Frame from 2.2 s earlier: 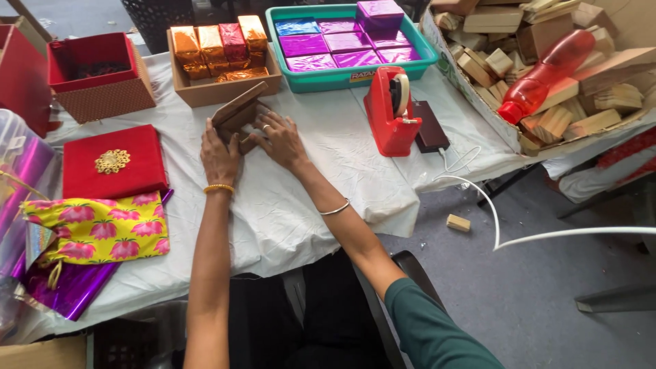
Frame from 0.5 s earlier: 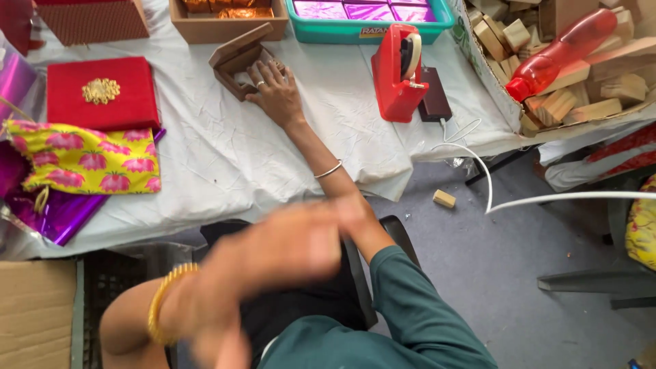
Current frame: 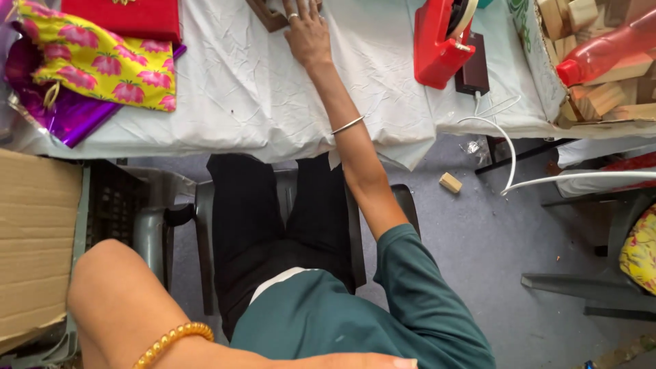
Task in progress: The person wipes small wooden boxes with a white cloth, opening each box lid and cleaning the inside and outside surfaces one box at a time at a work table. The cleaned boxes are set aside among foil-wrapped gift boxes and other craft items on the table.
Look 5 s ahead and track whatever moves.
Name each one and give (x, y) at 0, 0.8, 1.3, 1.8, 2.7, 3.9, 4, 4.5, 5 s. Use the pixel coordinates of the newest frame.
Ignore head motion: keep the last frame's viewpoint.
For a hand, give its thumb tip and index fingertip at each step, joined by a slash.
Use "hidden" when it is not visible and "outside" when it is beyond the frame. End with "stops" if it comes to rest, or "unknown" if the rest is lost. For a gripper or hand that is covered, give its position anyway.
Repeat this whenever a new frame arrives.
small brown box with hinged lid: (273, 12) outside outside outside outside outside outside outside outside
right hand: (285, 32)/outside outside outside outside outside outside outside outside outside

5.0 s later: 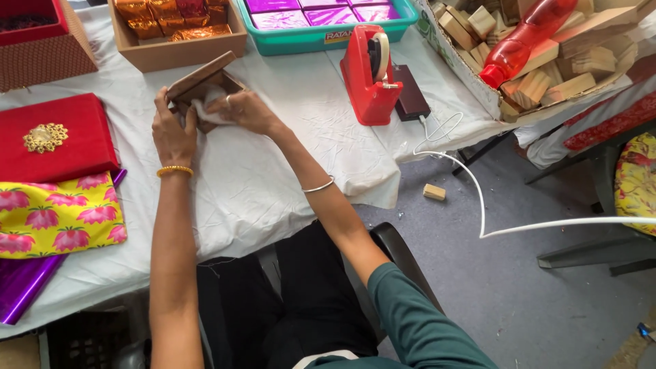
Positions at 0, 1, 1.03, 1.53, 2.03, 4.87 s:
small brown box with hinged lid: (202, 87) (202, 87) (202, 87) (202, 88) (203, 92) (202, 112)
white wiping cloth: (210, 107) (213, 106) (213, 107) (216, 106) (232, 85) (216, 116)
right hand: (217, 118)/(205, 110) (219, 113)/(208, 105) (219, 113)/(208, 105) (217, 110)/(210, 104) (226, 100)/(222, 96) unknown

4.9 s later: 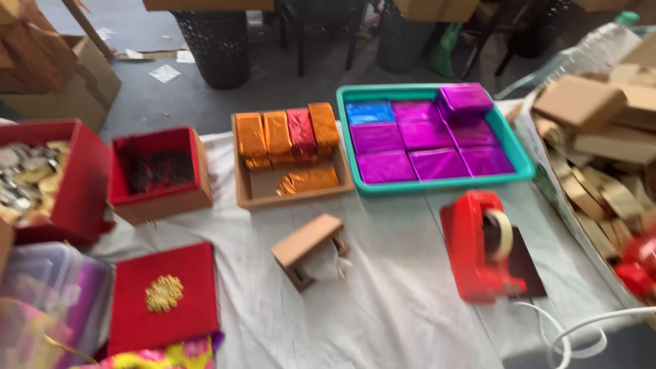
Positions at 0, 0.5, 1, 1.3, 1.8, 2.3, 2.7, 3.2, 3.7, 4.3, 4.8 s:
small brown box with hinged lid: (310, 250) (310, 250) (310, 250) (310, 250) (282, 198) (287, 201) (288, 194) (288, 191) stops
white wiping cloth: (325, 264) (325, 264) (325, 264) (325, 264) (293, 222) (300, 214) (296, 207) (298, 203) (284, 220) (293, 211) (299, 202)

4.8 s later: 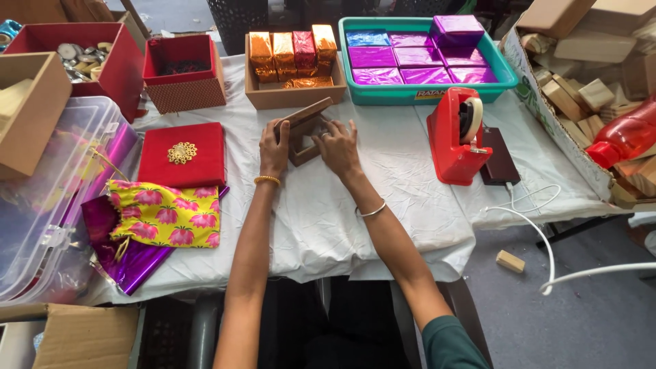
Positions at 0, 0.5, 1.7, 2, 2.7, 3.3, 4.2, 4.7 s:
small brown box with hinged lid: (304, 129) (303, 127) (317, 129) (323, 127) (309, 126) (317, 125) (322, 131) (330, 133)
white wiping cloth: (311, 139) (309, 137) (318, 126) (319, 127) (320, 130) (313, 148) hidden hidden
left hand: (285, 122)/(281, 119) (285, 120)/(281, 118) (289, 127)/(293, 110) (303, 128)/(304, 115) (295, 124)/(286, 111) (294, 123)/(293, 119) (299, 128)/(299, 119) (301, 131)/(304, 119)
right hand: (309, 140)/(320, 143) (304, 142)/(316, 145) (331, 127)/(329, 122) (317, 141)/(315, 128) (318, 134)/(318, 131) (312, 147)/(307, 143) (322, 142)/(320, 137) (335, 132)/(333, 126)

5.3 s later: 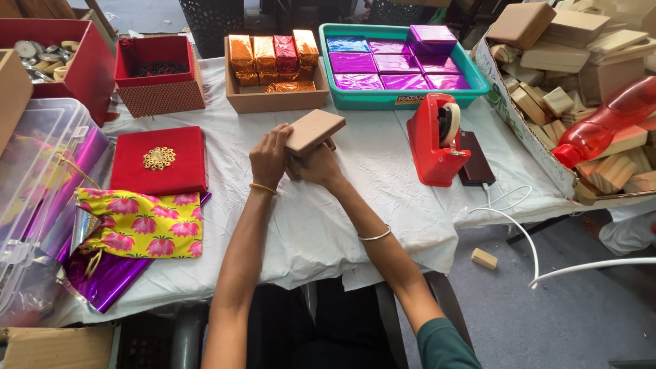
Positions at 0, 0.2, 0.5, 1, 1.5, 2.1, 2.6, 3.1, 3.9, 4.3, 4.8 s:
small brown box with hinged lid: (313, 139) (310, 140) (309, 141) (307, 140) (306, 140) (307, 142) (306, 141) (306, 141) (300, 148) (302, 150) (307, 154)
white wiping cloth: hidden hidden hidden (300, 158) hidden hidden hidden hidden (290, 121) (300, 119) (322, 112)
left hand: (284, 138)/(287, 127) (282, 139)/(286, 127) (281, 139)/(285, 128) (282, 138)/(282, 128) (280, 137)/(282, 127) (280, 138)/(282, 127) (279, 138)/(282, 127) (279, 141)/(283, 129) (280, 143)/(278, 135) (281, 145)/(281, 135) (286, 142)/(283, 139)
right hand: (293, 161)/(294, 146) (306, 156)/(304, 145) (312, 153)/(310, 145) (314, 151)/(313, 148) (308, 153)/(306, 147) (316, 147)/(310, 146) (307, 153)/(303, 145) (311, 154)/(304, 145) (305, 138)/(289, 124) (308, 134)/(297, 121) (321, 127)/(319, 108)

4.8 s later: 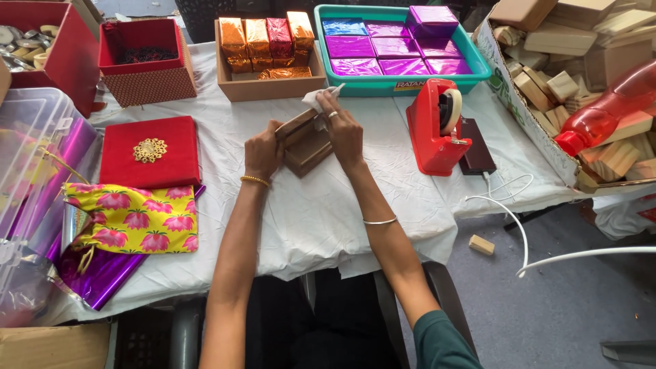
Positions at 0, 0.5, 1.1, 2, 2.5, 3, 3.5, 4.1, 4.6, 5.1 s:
white wiping cloth: (320, 98) (290, 111) (276, 121) (270, 117) (279, 107) (315, 103) (287, 104) (316, 105) (310, 112) (308, 120)
left hand: (283, 129)/(280, 127) (282, 134)/(276, 126) (282, 138)/(276, 137) (280, 136)/(275, 131) (282, 131)/(268, 118) (284, 128)/(264, 113) (282, 130)/(270, 122) (284, 128)/(270, 115) (282, 128)/(265, 112) (283, 127)/(264, 112)
right hand: (319, 114)/(317, 94) (299, 122)/(288, 106) (288, 135)/(272, 120) (284, 136)/(268, 117) (295, 131)/(279, 109) (318, 106)/(312, 90) (302, 114)/(287, 98) (322, 107)/(328, 86) (320, 107)/(329, 108) (317, 111)/(324, 108)

